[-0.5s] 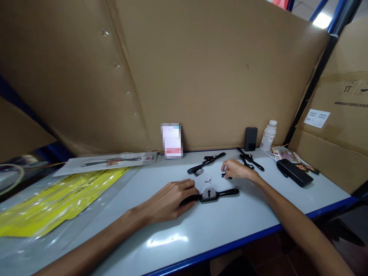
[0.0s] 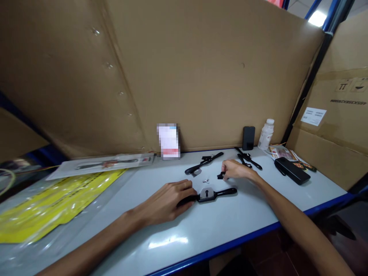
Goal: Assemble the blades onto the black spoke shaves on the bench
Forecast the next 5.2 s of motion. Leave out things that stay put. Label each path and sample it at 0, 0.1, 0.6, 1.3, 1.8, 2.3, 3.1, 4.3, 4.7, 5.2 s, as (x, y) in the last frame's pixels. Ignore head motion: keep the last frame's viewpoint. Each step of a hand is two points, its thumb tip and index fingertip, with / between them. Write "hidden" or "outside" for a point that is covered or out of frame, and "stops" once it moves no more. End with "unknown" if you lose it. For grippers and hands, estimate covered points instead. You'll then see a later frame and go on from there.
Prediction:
black cap plate: (221, 176) (219, 173) (221, 173) (207, 191) (205, 195) stops
small silver screw: (207, 180) (207, 180) (207, 180) hidden hidden (207, 179) (210, 179) hidden (206, 190) hidden
right hand: (225, 179)/(222, 175) (226, 175)/(220, 174) (218, 172)/(225, 173) (210, 186)/(206, 186) (207, 185)/(203, 187) (207, 183)/(205, 179) (209, 180)/(209, 182) (209, 187)/(207, 191) stops

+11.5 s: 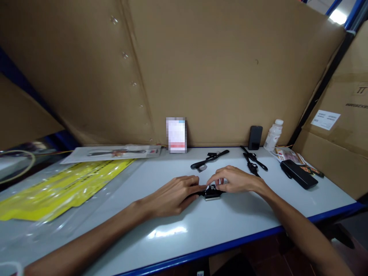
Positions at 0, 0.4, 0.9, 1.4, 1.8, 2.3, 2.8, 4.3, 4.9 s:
right hand: (219, 186)/(206, 186) (219, 187)/(210, 192) (220, 185)/(212, 190) (220, 185)/(218, 191) (221, 192)/(216, 186) (224, 192)/(217, 190) (224, 190)/(216, 189) (227, 191)/(221, 188) (223, 190)/(220, 192)

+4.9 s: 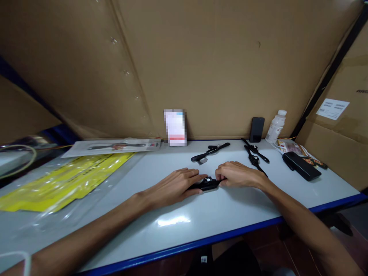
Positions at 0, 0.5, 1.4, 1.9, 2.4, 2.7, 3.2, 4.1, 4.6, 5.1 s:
black spokeshave: (209, 185) (208, 186) (209, 186) (209, 187) (208, 186) (208, 187) (211, 190) (242, 181) (244, 180) (241, 157)
black cap plate: (209, 184) (208, 185) (209, 185) (209, 186) (208, 185) (208, 186) (221, 183) (241, 179) hidden hidden
left hand: (202, 189)/(208, 179) (205, 191)/(205, 184) (203, 189)/(208, 179) (202, 187)/(207, 182) (202, 186)/(207, 182) (201, 186)/(207, 181) (199, 173)/(201, 180) (196, 173)/(200, 175) (196, 172)/(200, 173) (194, 169)/(200, 164)
right hand: (224, 182)/(221, 185) (207, 176)/(214, 181) (212, 182)/(206, 180) (210, 183)/(205, 180) (209, 183)/(206, 180) (208, 183)/(206, 181) (201, 194)/(206, 186) (232, 165)/(238, 163) (235, 182)/(237, 172) (234, 153)/(235, 148)

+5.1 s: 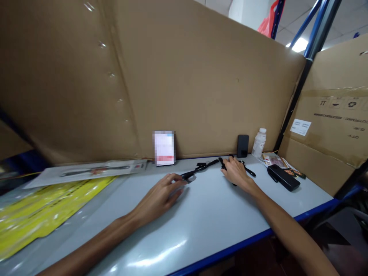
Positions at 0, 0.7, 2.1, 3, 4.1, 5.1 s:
black spokeshave: (198, 170) (199, 172) (199, 205) (200, 205) (199, 206) (197, 206)
black cap plate: (201, 165) (201, 165) (201, 165) hidden (207, 176) (198, 202)
left hand: (181, 189)/(188, 184) (188, 196)/(197, 191) (193, 211)/(199, 200) (190, 211)/(199, 200) (183, 208)/(188, 210) (184, 208)/(190, 209)
right hand: (222, 170)/(223, 164) (211, 176)/(210, 176) (213, 176)/(211, 178) unknown

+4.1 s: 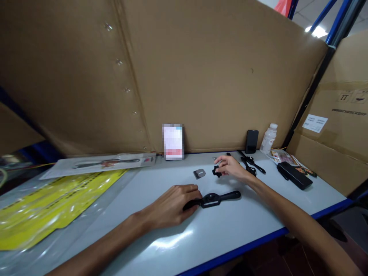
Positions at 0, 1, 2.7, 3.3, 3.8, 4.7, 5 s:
black cap plate: (217, 172) (211, 197) stops
slotted steel blade: (200, 173) (200, 173) (197, 175) (214, 180) (213, 185) (210, 194) (211, 193)
right hand: (216, 170)/(213, 165) (213, 197)/(212, 198) (194, 179)/(199, 173) (216, 180)/(212, 179) (215, 182)/(212, 185) (213, 192)/(212, 194) (213, 192)/(210, 196)

